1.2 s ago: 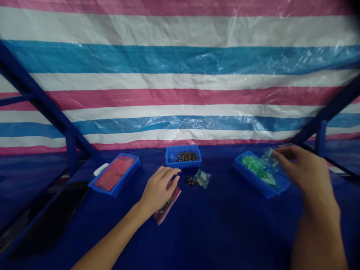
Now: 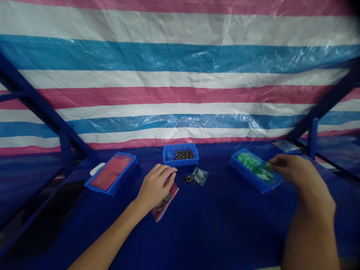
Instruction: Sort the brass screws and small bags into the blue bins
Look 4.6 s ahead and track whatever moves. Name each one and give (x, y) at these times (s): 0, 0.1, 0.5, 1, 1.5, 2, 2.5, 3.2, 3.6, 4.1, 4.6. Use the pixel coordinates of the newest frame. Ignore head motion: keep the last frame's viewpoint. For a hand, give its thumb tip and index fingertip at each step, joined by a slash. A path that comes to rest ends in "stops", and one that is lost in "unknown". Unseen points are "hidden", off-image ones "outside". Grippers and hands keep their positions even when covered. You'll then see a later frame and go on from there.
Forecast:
small green plastic bag: (200, 176) (200, 176) (200, 176) (201, 172) (185, 178) (183, 178) (185, 178) (184, 180) (185, 181) (185, 183) (188, 185)
left hand: (174, 175)/(178, 172) (174, 175)/(178, 173) (172, 174)/(177, 172) (177, 178)/(181, 174) (184, 181)/(181, 180) (182, 178)/(180, 185) (181, 177)/(182, 178) (182, 179)/(181, 181) (184, 184)/(183, 183) (185, 187)/(184, 187) (185, 184)/(186, 186)

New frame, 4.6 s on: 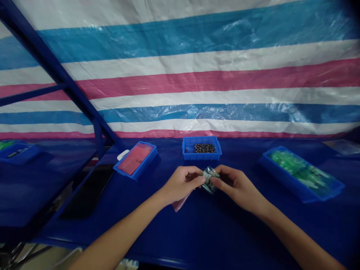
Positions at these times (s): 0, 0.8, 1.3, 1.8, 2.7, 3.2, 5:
small green plastic bag: (210, 180) (207, 180) (299, 142) (288, 158) hidden hidden hidden
pink plastic bag of small parts: (180, 202) (180, 202) (180, 202) (183, 191) (191, 185) (203, 177) (202, 179)
left hand: (207, 178)/(208, 180) (207, 184)/(207, 182) (193, 162)/(196, 161) (190, 174)/(179, 171) (202, 176)/(200, 171) (202, 174)/(200, 161) (197, 165)/(192, 180)
right hand: (212, 179)/(210, 181) (210, 182)/(208, 183) (308, 141)/(308, 140) (294, 151)/(294, 153) (206, 182)/(205, 184) (210, 175)/(210, 174) (216, 173)/(211, 191)

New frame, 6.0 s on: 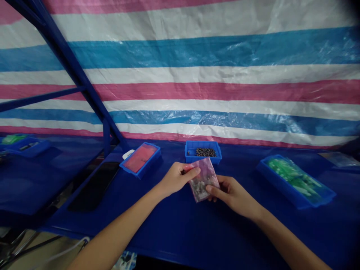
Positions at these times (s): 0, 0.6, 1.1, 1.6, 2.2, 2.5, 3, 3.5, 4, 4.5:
pink plastic bag of small parts: (202, 179) (200, 196) (159, 139) (153, 147) (147, 156) (150, 156) (142, 158) stops
left hand: (200, 169)/(197, 180) (203, 193)/(200, 192) (154, 143)/(156, 142) unknown
right hand: (207, 187)/(205, 192) (207, 194)/(214, 200) (218, 173)/(216, 183) (224, 169)/(220, 180) (217, 173)/(218, 183) (215, 176)/(212, 173) (211, 179)/(208, 177) (218, 135)/(225, 122) (211, 131)/(210, 123) (212, 167)/(209, 169)

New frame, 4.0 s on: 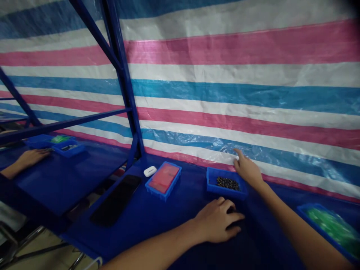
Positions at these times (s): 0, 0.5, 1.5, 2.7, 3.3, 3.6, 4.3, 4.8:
small bunch of brass screws: hidden hidden (229, 208) (219, 209) (219, 205) (220, 207) (220, 205) (213, 196)
left hand: (243, 233)/(245, 216) (232, 218)/(236, 217) (226, 204)/(230, 206) (226, 216)/(227, 212) (229, 210)/(227, 199) (230, 216)/(228, 200) (226, 208)/(226, 207) (219, 192)/(220, 194)
right hand: (235, 161)/(233, 152) (240, 203)/(236, 205) (233, 210)/(233, 208) (234, 210)/(229, 207) (230, 212)/(226, 207) (231, 213)/(223, 209) (231, 212)/(227, 208) (236, 194)/(233, 193)

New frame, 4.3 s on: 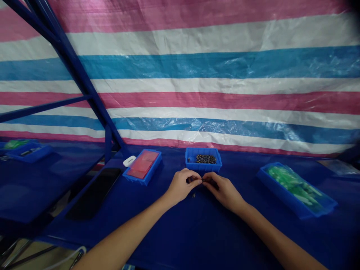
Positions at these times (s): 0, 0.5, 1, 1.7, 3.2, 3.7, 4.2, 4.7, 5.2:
small bunch of brass screws: (196, 180) (188, 174) (185, 174) (184, 178) (195, 177) (197, 181) (190, 177) (187, 176) (194, 183)
single brass screw: (194, 195) (194, 195) (194, 195) (194, 195) (194, 195) (194, 195) (194, 195) (197, 189) (201, 183)
left hand: (201, 181)/(202, 180) (194, 168)/(196, 170) (189, 169)/(192, 172) (192, 185)/(196, 179) (197, 182)/(203, 171) (201, 185)/(202, 182) (197, 175)/(198, 177) (193, 173)/(195, 175) (199, 184)/(202, 185)
right hand: (205, 183)/(203, 181) (209, 168)/(208, 167) (200, 178)/(198, 173) (207, 170)/(205, 163) (203, 179)/(202, 182) (204, 183)/(202, 182) (218, 163)/(217, 159) (194, 199)/(193, 200) (204, 184)/(202, 183)

